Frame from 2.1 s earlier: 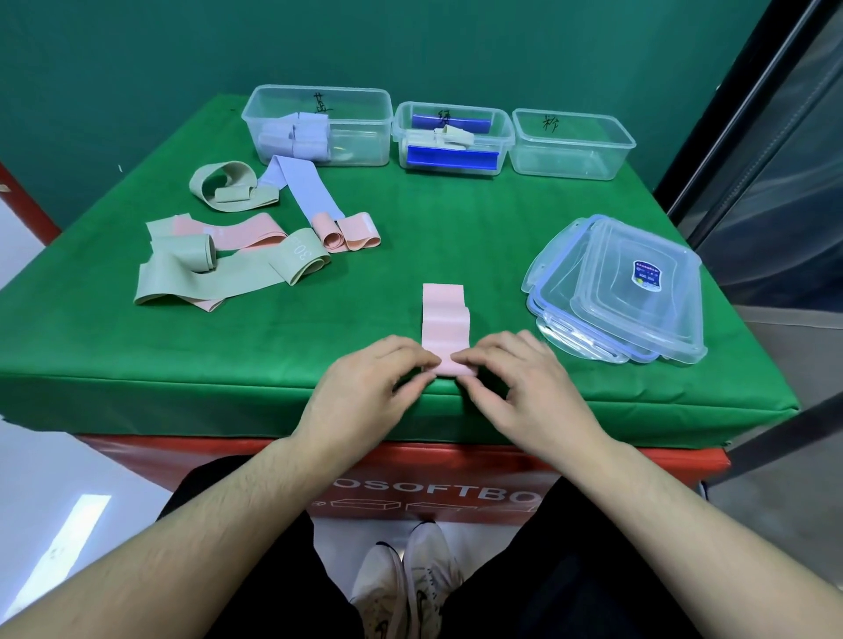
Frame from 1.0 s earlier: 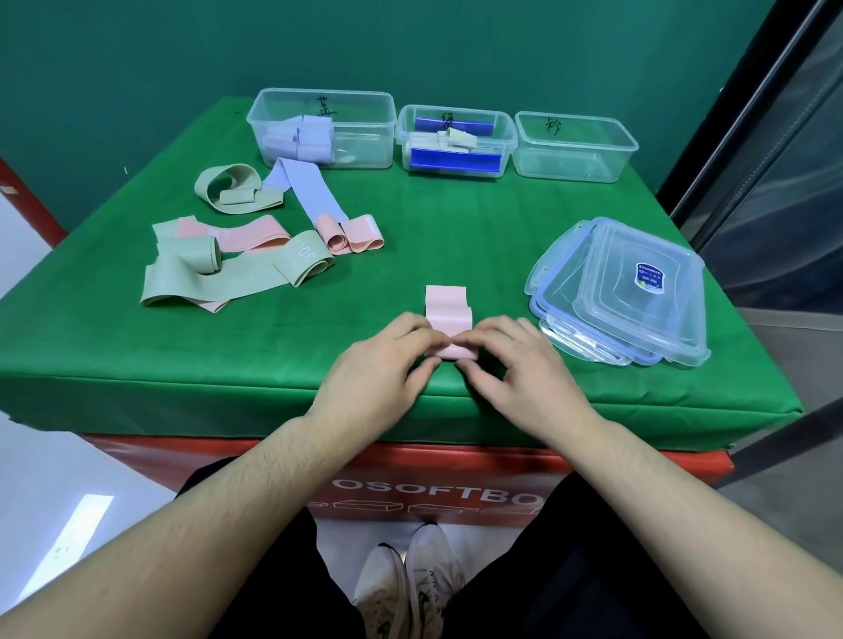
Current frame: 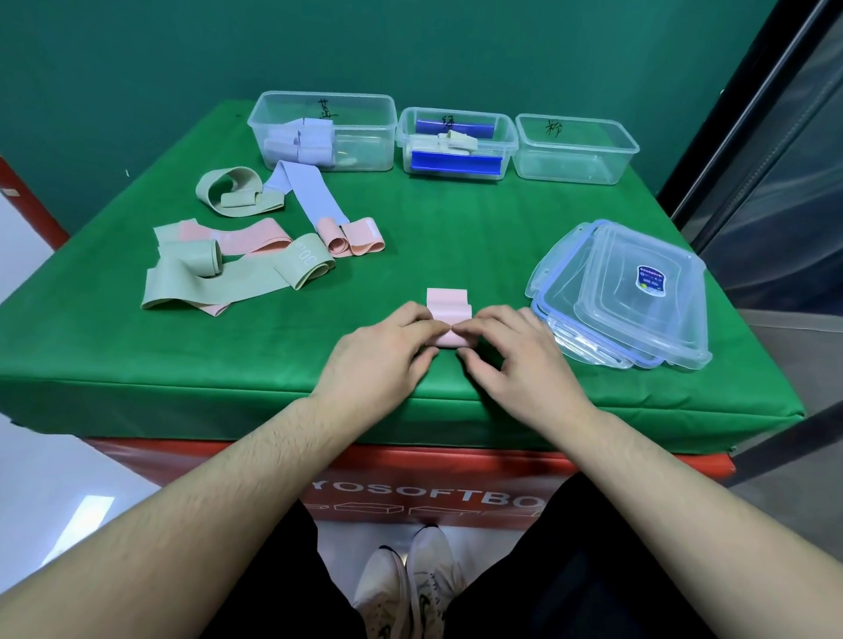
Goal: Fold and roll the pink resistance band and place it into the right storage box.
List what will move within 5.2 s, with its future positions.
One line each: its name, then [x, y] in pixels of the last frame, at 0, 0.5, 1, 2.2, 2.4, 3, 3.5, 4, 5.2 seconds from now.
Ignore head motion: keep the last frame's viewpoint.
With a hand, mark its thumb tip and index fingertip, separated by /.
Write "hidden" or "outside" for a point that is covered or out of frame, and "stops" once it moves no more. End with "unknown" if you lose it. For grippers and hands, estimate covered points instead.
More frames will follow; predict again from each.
pink resistance band: [449, 319] [450, 316] [452, 353] [452, 341] [451, 339] [453, 334] [453, 330] [453, 322] [453, 304]
left hand: [442, 343]/[449, 322] [448, 332]/[447, 315] [443, 377]/[444, 363] [438, 359]/[446, 343] [441, 355]/[446, 335] [439, 343]/[450, 323] [437, 343]/[451, 312] [434, 335]/[449, 305] [446, 306]/[451, 287]
right hand: [463, 349]/[456, 328] [461, 340]/[457, 322] [465, 378]/[459, 360] [463, 359]/[457, 339] [463, 361]/[459, 336] [462, 351]/[459, 328] [463, 343]/[460, 321] [463, 336]/[458, 309] [457, 309]/[456, 292]

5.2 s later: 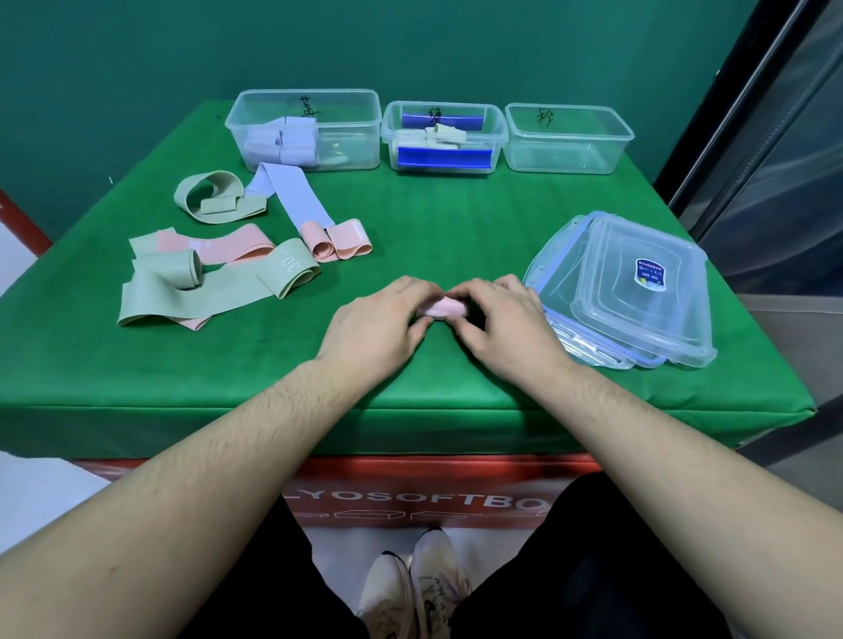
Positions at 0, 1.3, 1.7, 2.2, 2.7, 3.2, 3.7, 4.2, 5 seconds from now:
pink resistance band: [444, 308] [481, 256] [458, 217] [450, 211] [451, 163] [489, 129] [553, 93] [529, 129] hidden
left hand: [436, 311]/[441, 290] [441, 243]/[458, 248] [436, 201]/[485, 224] [455, 173]/[472, 210] [424, 127]/[460, 161] [476, 123]/[474, 126] [513, 117]/[520, 110] [527, 123]/[531, 123] [525, 121]/[534, 123]
right hand: [448, 312]/[447, 294] [464, 259]/[469, 240] [445, 255]/[439, 193] [433, 235]/[423, 185] [444, 190]/[437, 143] [492, 139]/[491, 117] [555, 98]/[564, 96] [531, 142]/[536, 136] [522, 138]/[533, 136]

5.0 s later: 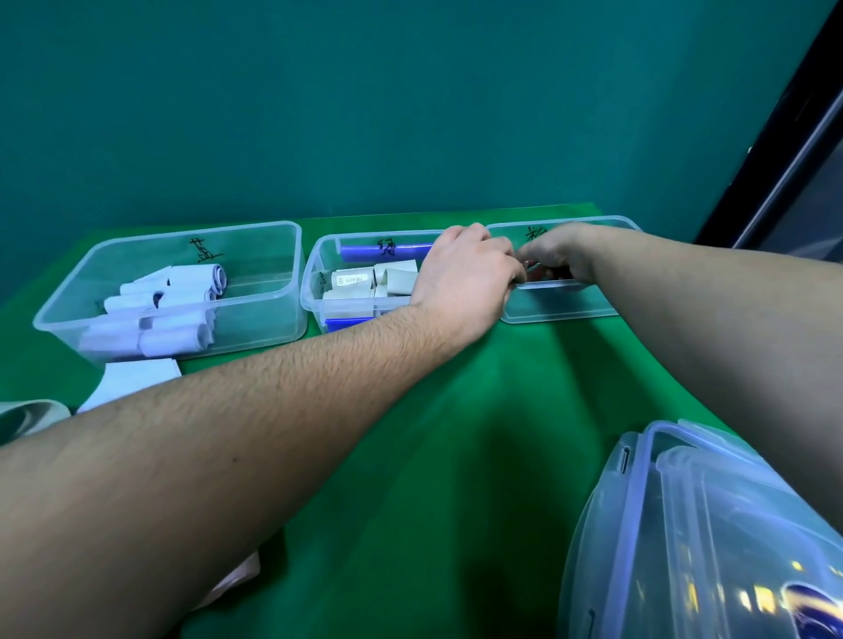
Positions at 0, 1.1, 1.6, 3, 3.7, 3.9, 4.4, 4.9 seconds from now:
left hand: [517, 270]/[529, 267] [518, 282]/[531, 273] [513, 280]/[526, 274] [512, 284]/[533, 273] [510, 280]/[532, 270] [515, 283]/[533, 271] [510, 344]/[515, 330] [411, 609]/[426, 542]
right hand: [512, 267]/[527, 269] [529, 274]/[534, 259] [515, 279]/[512, 265] [518, 282]/[534, 278] [513, 272]/[534, 274] [516, 264]/[532, 269] [563, 242]/[571, 256] [471, 445]/[496, 467]

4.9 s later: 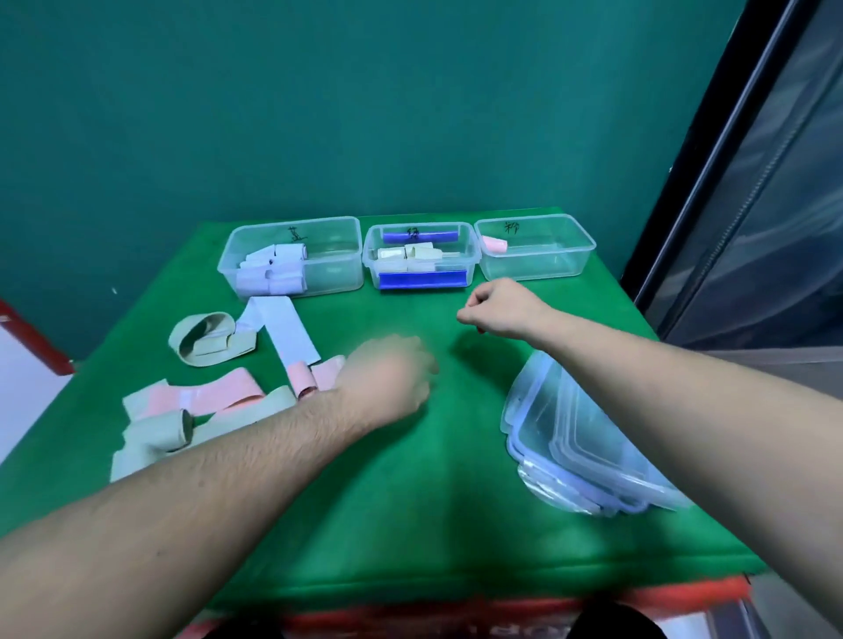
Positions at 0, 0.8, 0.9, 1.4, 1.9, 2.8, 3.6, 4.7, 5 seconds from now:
pink resistance band: [314, 377] [342, 390] [346, 391] [381, 487] [431, 489] [416, 447] [412, 444] [418, 441] [417, 440]
left hand: [434, 378]/[440, 362] [346, 384]/[352, 369] [351, 393]/[359, 372] [364, 422]/[359, 415] [377, 379]/[374, 367] [405, 446]/[407, 435] [415, 531]/[422, 528] [421, 527]/[424, 517] [416, 528]/[424, 518]
right hand: [462, 318]/[472, 323] [353, 399]/[339, 379] [360, 394]/[347, 385] [389, 434]/[371, 443] [400, 422]/[400, 427] [420, 436]/[411, 429] [446, 521]/[440, 515] [436, 524]/[432, 518] [437, 523]/[436, 520]

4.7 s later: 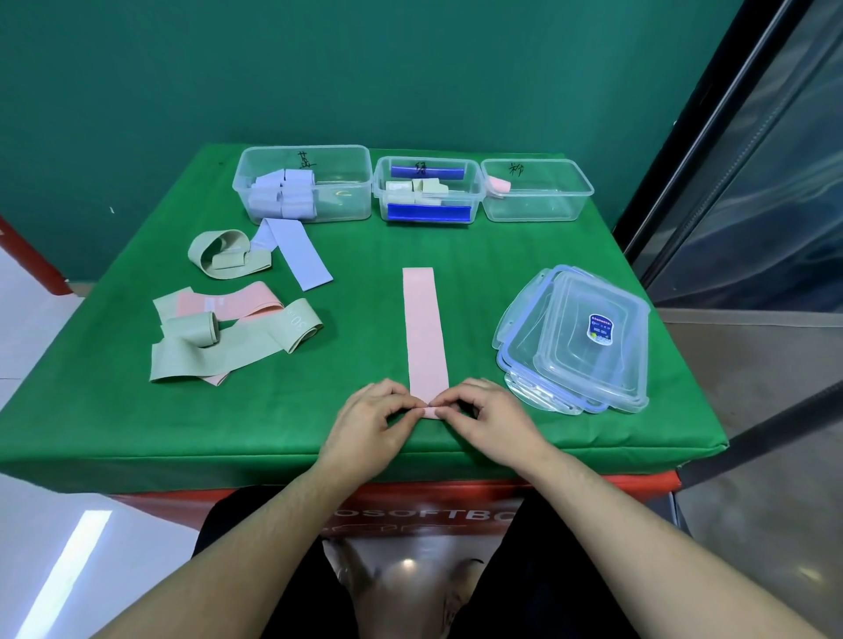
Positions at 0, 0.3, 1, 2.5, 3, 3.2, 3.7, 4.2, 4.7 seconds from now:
left hand: [425, 410]/[426, 406] [419, 413]/[426, 405] [420, 406]/[423, 392] [416, 415]/[418, 406] [414, 415]/[418, 401] [418, 422]/[420, 408] [415, 407]/[419, 394] [414, 398]/[421, 387] [416, 392]/[421, 379]
right hand: [435, 411]/[432, 407] [437, 411]/[435, 408] [433, 403]/[433, 399] [434, 413]/[435, 406] [434, 416]/[434, 407] [432, 414]/[432, 403] [434, 405]/[430, 387] [436, 397]/[431, 376] [439, 397]/[433, 373]

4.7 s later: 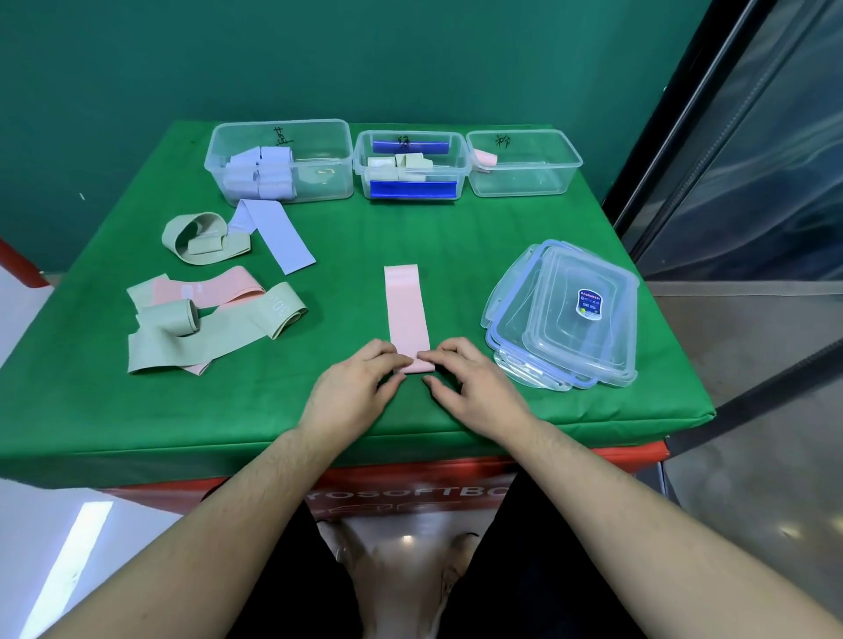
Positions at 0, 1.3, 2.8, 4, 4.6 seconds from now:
pink resistance band: [407, 320] [411, 348] [410, 338] [413, 376] [413, 370]
left hand: [404, 374]/[409, 360] [397, 399]/[403, 383] [404, 373]/[409, 356] [396, 419]/[400, 403] [395, 412]/[403, 391]
right hand: [428, 378]/[421, 354] [422, 401]/[416, 385] [421, 378]/[415, 363] [424, 418]/[417, 402] [424, 410]/[416, 391]

